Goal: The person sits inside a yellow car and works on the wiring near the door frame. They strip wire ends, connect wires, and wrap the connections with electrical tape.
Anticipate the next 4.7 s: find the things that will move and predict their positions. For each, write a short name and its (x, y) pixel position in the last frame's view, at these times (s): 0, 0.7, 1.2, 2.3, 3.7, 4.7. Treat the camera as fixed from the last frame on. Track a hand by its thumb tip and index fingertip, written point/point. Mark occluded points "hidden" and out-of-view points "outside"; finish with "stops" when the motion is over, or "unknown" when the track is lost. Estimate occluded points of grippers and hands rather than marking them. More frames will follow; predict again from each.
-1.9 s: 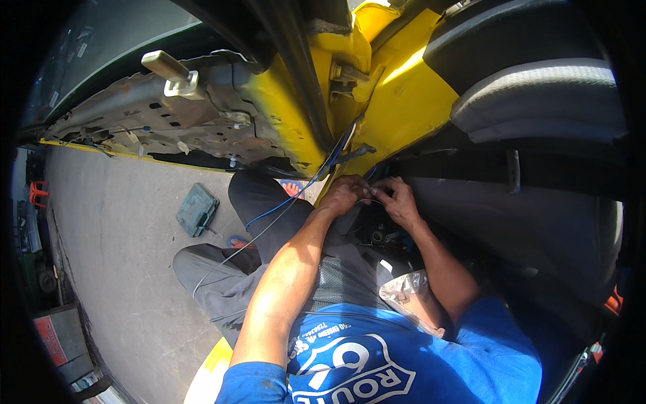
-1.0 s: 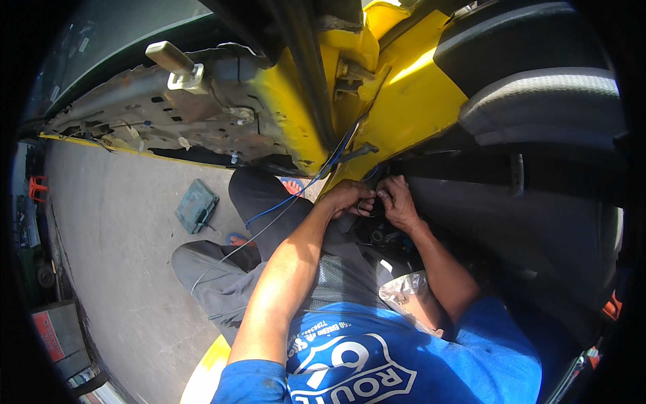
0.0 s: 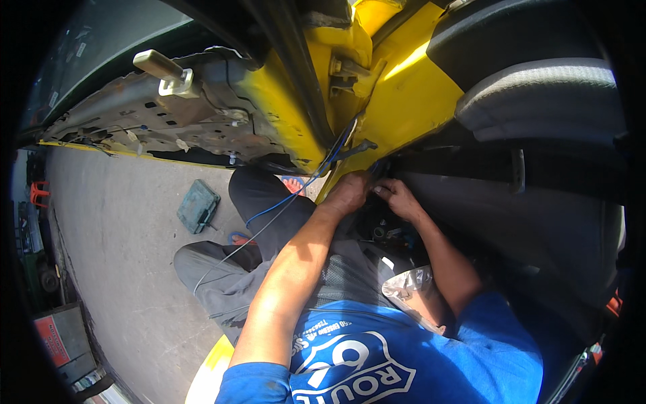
right hand: (375, 192)/(371, 189) (381, 196)/(379, 190) (381, 195)/(381, 191) (380, 192)/(375, 192) (378, 194)/(374, 188) (385, 208)/(378, 201)

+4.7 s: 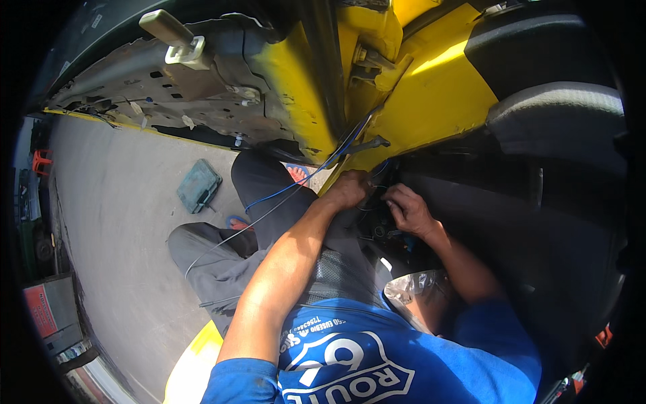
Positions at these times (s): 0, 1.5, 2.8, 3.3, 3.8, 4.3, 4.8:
roll of black electrical tape: (380, 232) (393, 197) (407, 216) (419, 238) (417, 230) (387, 200) (377, 208)
bunch of thin electrical wires: (376, 185) (383, 178) (398, 213) (394, 201) (387, 197) (372, 198) (368, 199)
left hand: (372, 185)/(370, 181) (378, 194)/(385, 177) (397, 209)/(392, 205) (393, 202)/(387, 199) (387, 201)/(386, 198) (369, 204)/(373, 197) (364, 202)/(368, 199)
right hand: (390, 207)/(384, 200) (403, 214)/(402, 181) (407, 221)/(407, 203) (423, 228)/(419, 226) (425, 224)/(418, 213) (396, 204)/(396, 186) (379, 216)/(385, 203)

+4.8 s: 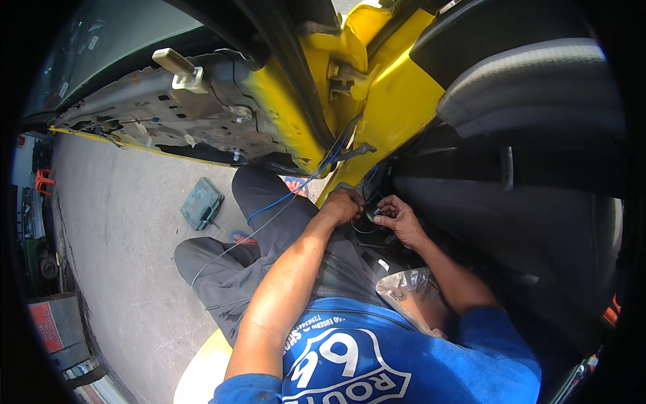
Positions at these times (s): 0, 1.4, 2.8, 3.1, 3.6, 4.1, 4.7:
roll of black electrical tape: (371, 213) (372, 210) (372, 205) (369, 207) (367, 204) (367, 210) (376, 187)
bunch of thin electrical wires: (362, 205) (370, 200) (361, 191) (361, 192) (361, 196) (367, 191) (361, 189)
left hand: (358, 208)/(362, 205) (364, 201)/(368, 199) (357, 193)/(355, 190) (359, 193)/(357, 192) (364, 201)/(361, 196) (364, 199)/(370, 193) (361, 192)/(358, 188)
right hand: (373, 220)/(378, 207) (379, 203)/(378, 197) (380, 219)/(383, 207) (387, 208)/(380, 199) (369, 217)/(362, 179) (371, 191)/(368, 185) (392, 189)/(384, 173)

